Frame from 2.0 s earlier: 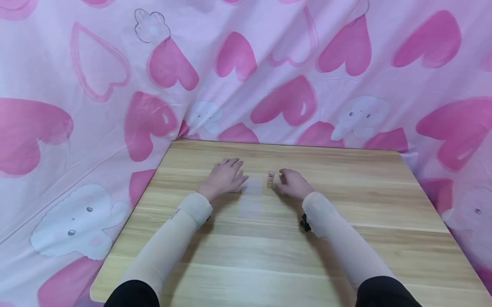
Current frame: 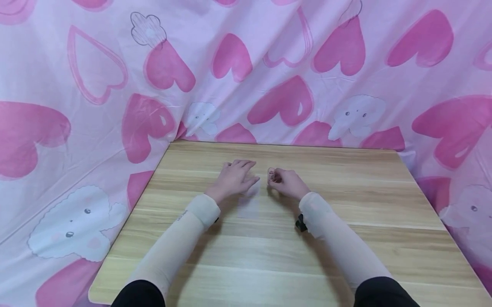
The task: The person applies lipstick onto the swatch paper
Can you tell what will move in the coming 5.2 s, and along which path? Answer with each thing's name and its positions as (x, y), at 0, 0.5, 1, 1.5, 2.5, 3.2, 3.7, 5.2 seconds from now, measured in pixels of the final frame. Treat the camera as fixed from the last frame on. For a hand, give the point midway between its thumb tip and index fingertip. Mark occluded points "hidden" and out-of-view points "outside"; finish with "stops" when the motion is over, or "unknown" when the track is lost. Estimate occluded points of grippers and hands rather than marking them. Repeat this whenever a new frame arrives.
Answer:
clear pink lipstick cap: (271, 171) (267, 171) (267, 171) (267, 171) (262, 166) (267, 165) (269, 164) (270, 169)
left hand: (258, 171) (270, 171) (271, 172) (271, 172) (267, 165) (271, 164) (273, 166) (271, 171)

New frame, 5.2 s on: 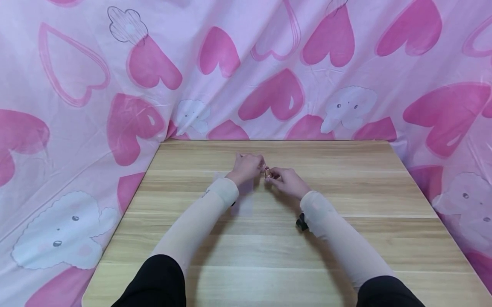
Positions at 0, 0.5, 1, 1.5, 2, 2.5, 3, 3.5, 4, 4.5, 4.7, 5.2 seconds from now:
rose-gold lipstick tube: (268, 174) (267, 174) (268, 173) (268, 172) (267, 170) (265, 168) stops
right hand: (267, 179) (266, 179) (267, 178) (267, 178) (265, 175) (263, 173) (261, 172) stops

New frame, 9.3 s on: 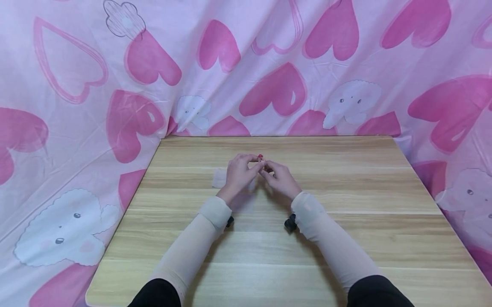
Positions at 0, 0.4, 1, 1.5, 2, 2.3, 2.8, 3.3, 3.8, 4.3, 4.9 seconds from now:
rose-gold lipstick tube: (261, 162) (261, 162) (260, 163) (260, 162) (258, 162) (256, 162) (248, 165) (239, 167) (231, 169) (227, 169) (227, 169)
left hand: (263, 160) (263, 161) (262, 163) (263, 162) (256, 162) (240, 163) (218, 168) (218, 175) stops
right hand: (259, 169) (259, 170) (258, 171) (258, 171) (257, 169) (256, 169) (249, 172) (240, 172) (233, 173) (229, 172) (228, 171)

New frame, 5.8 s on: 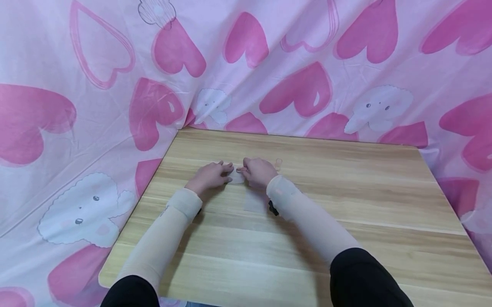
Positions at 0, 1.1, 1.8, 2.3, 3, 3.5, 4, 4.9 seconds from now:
rose-gold lipstick tube: (243, 171) (243, 174) (242, 175) (242, 178) (250, 175) (257, 174) (264, 173) (270, 173)
left hand: (233, 173) (233, 173) (234, 173) (233, 173) (234, 173) (235, 174) (248, 173) (256, 180)
right hand: (244, 172) (243, 175) (242, 177) (243, 180) (251, 177) (257, 176) (265, 177) (270, 175)

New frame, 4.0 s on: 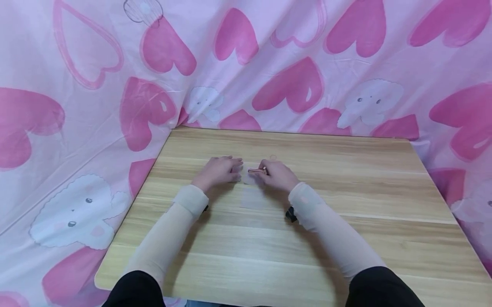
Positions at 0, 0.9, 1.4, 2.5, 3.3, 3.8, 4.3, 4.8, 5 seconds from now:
left hand: (242, 170) (250, 177) stops

